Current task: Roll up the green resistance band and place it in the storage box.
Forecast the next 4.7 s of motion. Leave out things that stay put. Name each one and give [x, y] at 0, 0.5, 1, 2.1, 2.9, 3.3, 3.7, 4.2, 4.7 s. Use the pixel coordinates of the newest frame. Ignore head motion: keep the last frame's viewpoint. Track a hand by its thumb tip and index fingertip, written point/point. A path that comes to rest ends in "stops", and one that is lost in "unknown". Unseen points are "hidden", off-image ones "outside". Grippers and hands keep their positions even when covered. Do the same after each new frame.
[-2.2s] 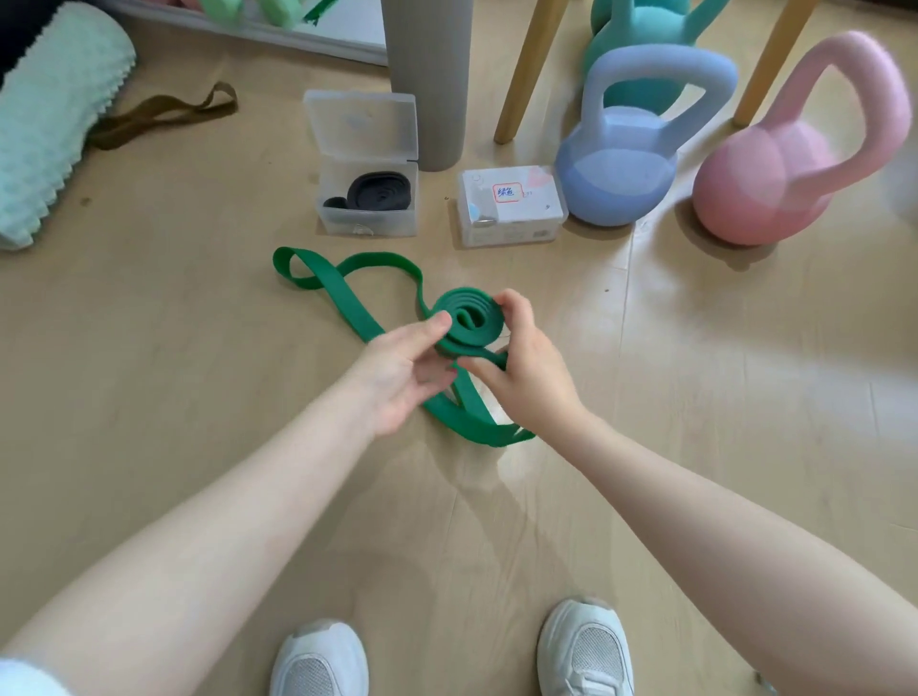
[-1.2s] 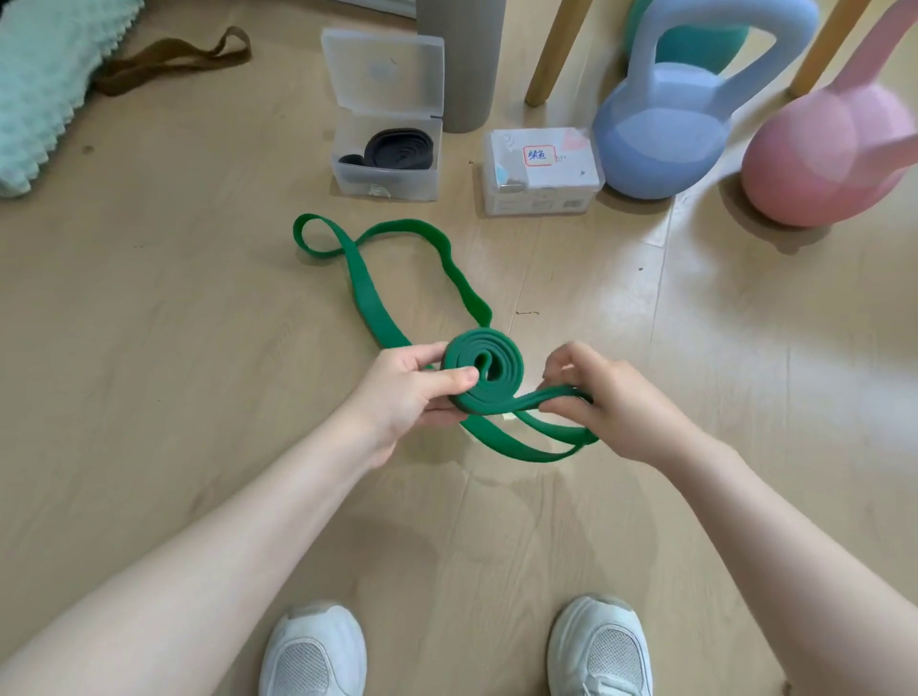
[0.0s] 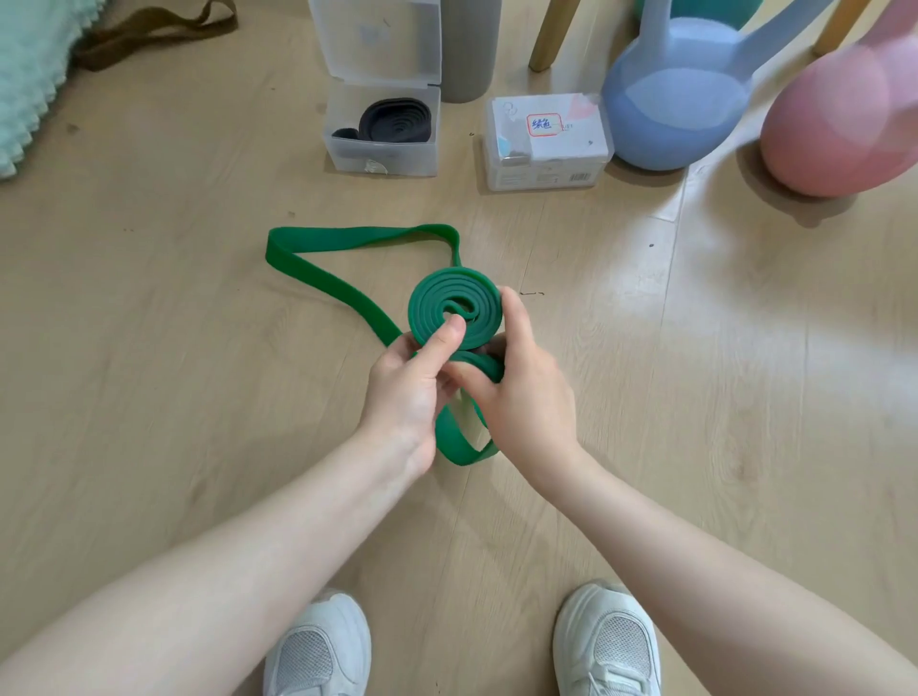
green resistance band: [456, 310] [442, 279] outside [438, 270] [464, 381] [470, 356] [448, 309] [422, 326] [406, 306]
left hand: [459, 321]/[460, 318] [448, 293]/[436, 286] outside [439, 271]/[413, 259] [464, 381]/[473, 345] [467, 342]/[449, 321] [451, 324]/[434, 304] [421, 344]/[412, 318] [406, 324]/[390, 295]
right hand: [446, 353]/[495, 279] [500, 382]/[500, 346] [727, 40]/outside [449, 327]/[478, 265] [474, 415]/[466, 329] [459, 395]/[492, 322] [449, 376]/[493, 285] [471, 404]/[442, 354] [434, 405]/[435, 403]

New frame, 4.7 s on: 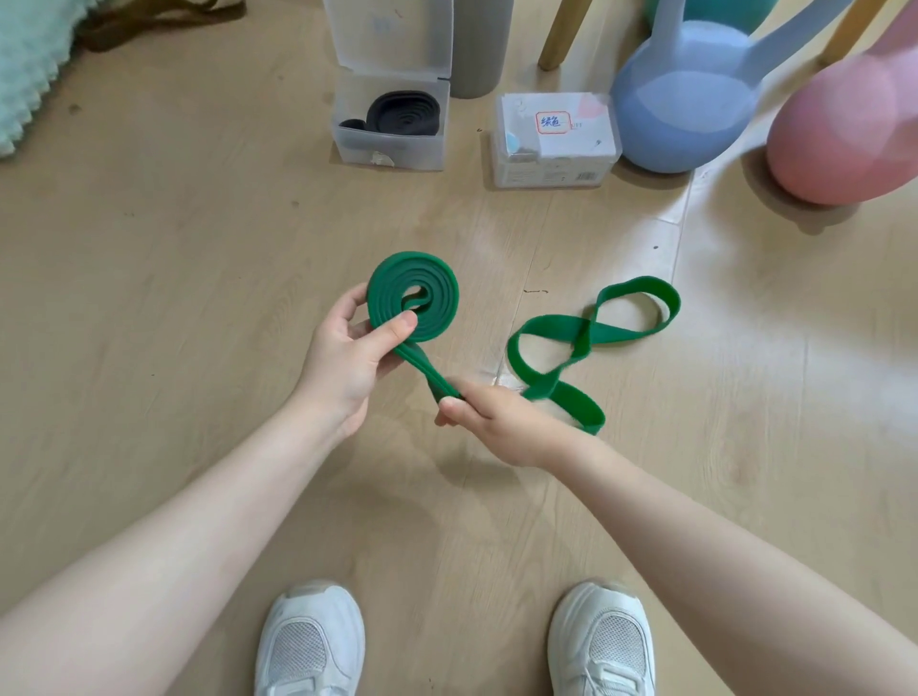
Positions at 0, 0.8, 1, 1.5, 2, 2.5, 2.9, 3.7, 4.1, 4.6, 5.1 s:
green resistance band: [413, 297] [464, 361] [454, 414] [466, 353] [448, 349] [472, 331] [447, 339] [477, 328] [480, 344] [446, 339] [354, 296]
left hand: [413, 315]/[397, 285] [451, 372]/[455, 327] [446, 422]/[466, 386] [438, 353]/[439, 346] [451, 357]/[435, 342] [458, 348]/[440, 330] [427, 349]/[414, 332] [462, 303]/[471, 311] [470, 362]/[444, 327] [435, 357]/[411, 318] [348, 315]/[335, 299]
right hand: [438, 398]/[437, 397] [511, 371]/[513, 287] [482, 435]/[461, 334] [453, 399]/[495, 321] [440, 387]/[494, 315] [446, 375]/[495, 325] [475, 406]/[480, 361] [474, 379]/[488, 313] [462, 396]/[505, 334] [499, 400]/[504, 340] [575, 370]/[573, 355]

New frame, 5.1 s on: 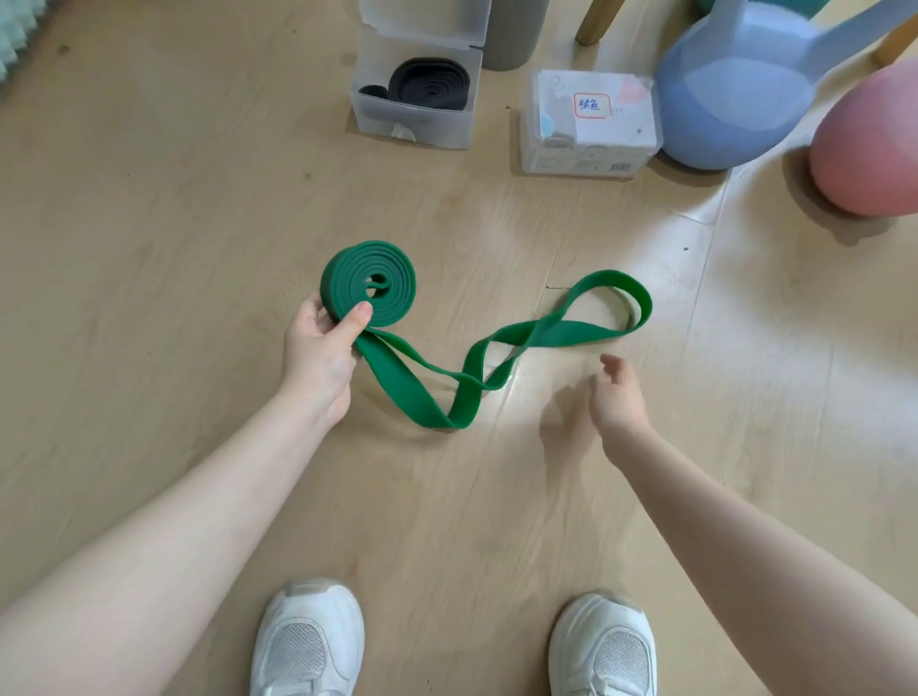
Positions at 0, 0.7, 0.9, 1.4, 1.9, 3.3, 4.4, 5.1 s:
green resistance band: [372, 286] [318, 277] [302, 254] [301, 315] [316, 306] [461, 348] [437, 348] [451, 427]
left hand: [365, 306]/[350, 287] [319, 294]/[301, 282] [302, 271]/[290, 261] [302, 325]/[285, 322] [311, 325]/[304, 314] [464, 381]/[446, 352] [423, 363]/[418, 340] [432, 426]/[456, 396]
right hand: [597, 376]/[594, 359] [645, 396]/[647, 376] [679, 400]/[671, 390] [624, 427]/[649, 405] [330, 396]/[363, 307] [433, 386]/[497, 307] [496, 402]/[493, 383] [472, 480]/[460, 364]

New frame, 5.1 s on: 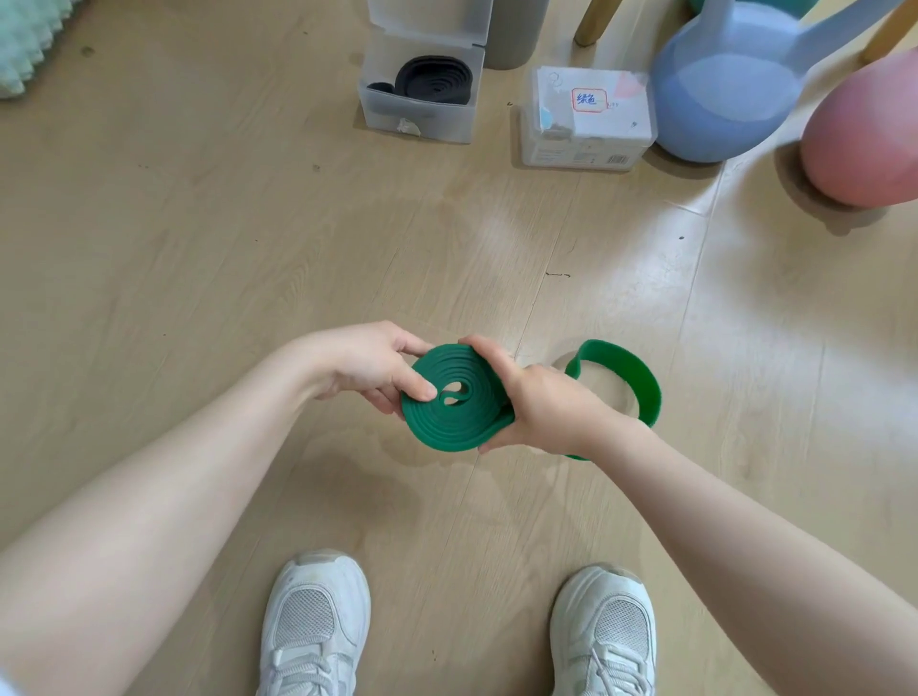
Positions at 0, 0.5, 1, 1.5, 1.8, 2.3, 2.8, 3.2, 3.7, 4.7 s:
green resistance band: [455, 396] [455, 311] [469, 294] [452, 291] [450, 319] [466, 375] [489, 326] [449, 325] [478, 344] [461, 314]
left hand: [436, 393]/[459, 366] [474, 345]/[462, 332] [460, 318]/[459, 310] [430, 307]/[416, 296] [425, 328]/[417, 314] [445, 364]/[446, 350] [469, 343]/[437, 320] [424, 329]/[406, 308] [455, 339]/[446, 315] [449, 340]/[417, 306]
right hand: [475, 447]/[463, 337] [444, 360]/[513, 287] [453, 347]/[521, 282] [467, 408]/[472, 364] [495, 389]/[492, 353] [475, 430]/[487, 318] [444, 376]/[524, 319] [474, 411]/[488, 332] [502, 384]/[512, 276] [450, 381]/[523, 290]

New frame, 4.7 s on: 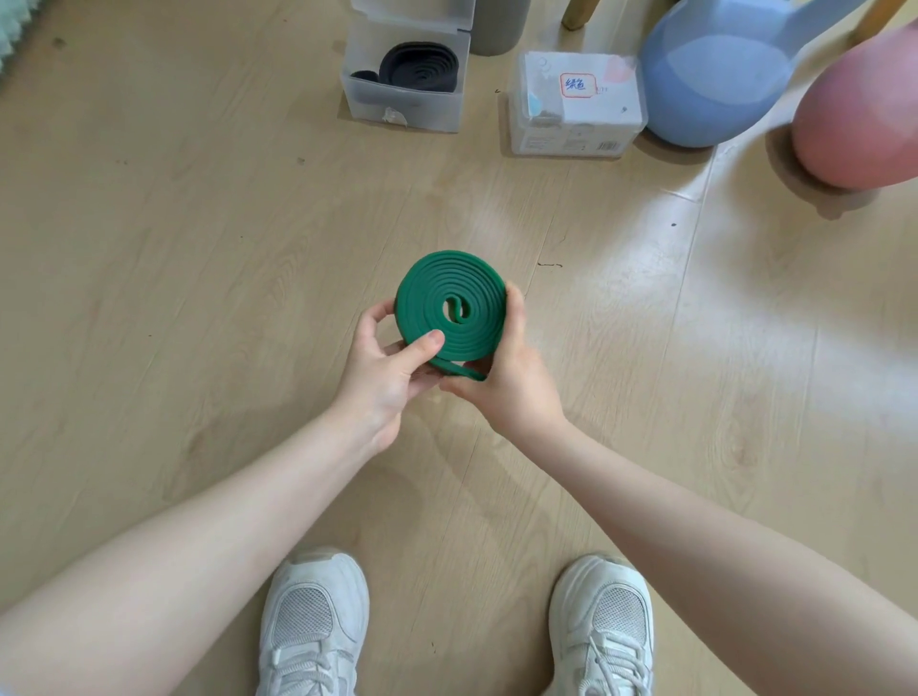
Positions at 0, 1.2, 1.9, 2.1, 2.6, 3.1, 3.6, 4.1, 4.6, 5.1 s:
green resistance band: [452, 307] [455, 328] [455, 304] [445, 334] [433, 329] [455, 217] [555, 160] [558, 158] [549, 181] [549, 202]
clear plastic storage box with labelled lid: [578, 103] [578, 103] [578, 103] [578, 103] [578, 103] [578, 103] [578, 103] [578, 96] [558, 139] [556, 148]
left hand: [440, 334]/[407, 300] [422, 355]/[425, 309] [448, 342]/[411, 291] [441, 345]/[411, 280] [409, 302]/[437, 230] [425, 197]/[432, 142] [537, 129]/[537, 119] [544, 140]/[544, 118] [534, 164]/[538, 139] [535, 182]/[538, 162]
right hand: [443, 376]/[514, 281] [523, 331]/[504, 303] [478, 302]/[486, 251] [466, 324]/[460, 277] [445, 299]/[420, 254] [480, 161]/[471, 157] [551, 116]/[563, 120] [572, 87]/[567, 111] [568, 168]/[559, 103] [592, 192]/[578, 159]

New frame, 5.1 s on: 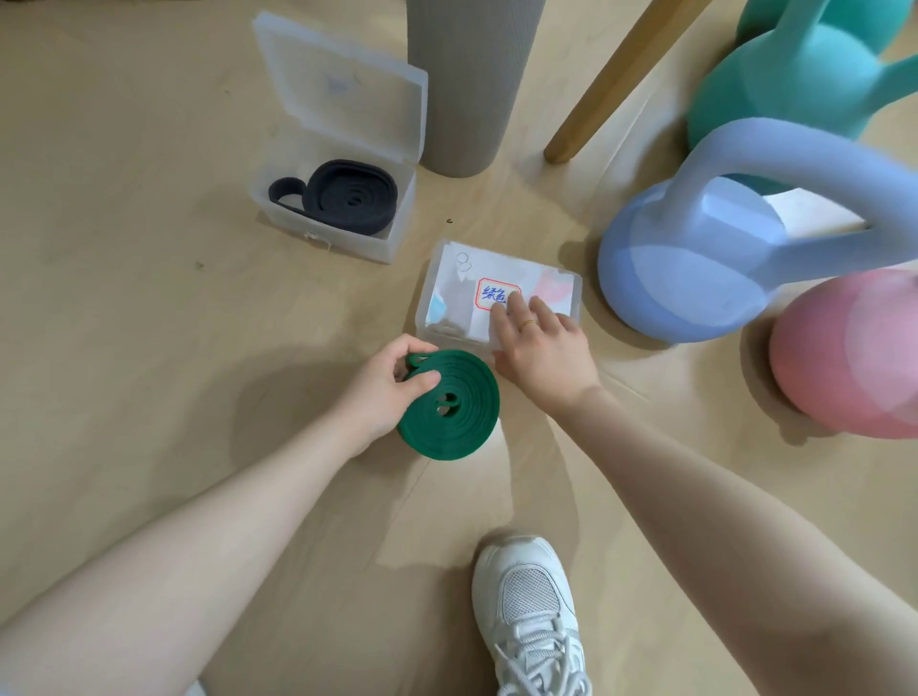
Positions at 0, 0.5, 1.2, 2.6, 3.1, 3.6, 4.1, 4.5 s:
green resistance band: [448, 405] [448, 390] [443, 405] [482, 286] [475, 309] [472, 332] [466, 344] [462, 344]
clear plastic storage box with labelled lid: [498, 304] [480, 314] [482, 333] [493, 258] stops
left hand: [439, 374]/[444, 356] [438, 356]/[442, 334] [430, 361]/[435, 342] [472, 256]/[471, 240] [474, 287]/[495, 253] [471, 316]/[488, 274] [446, 371]/[476, 279] [441, 366]/[469, 285]
right hand: [522, 373]/[514, 331] [492, 317]/[498, 297] [535, 289]/[541, 274] [460, 332]/[515, 243] [469, 367]/[508, 249] [456, 378]/[487, 285] [457, 397]/[489, 307] [452, 378]/[474, 290]

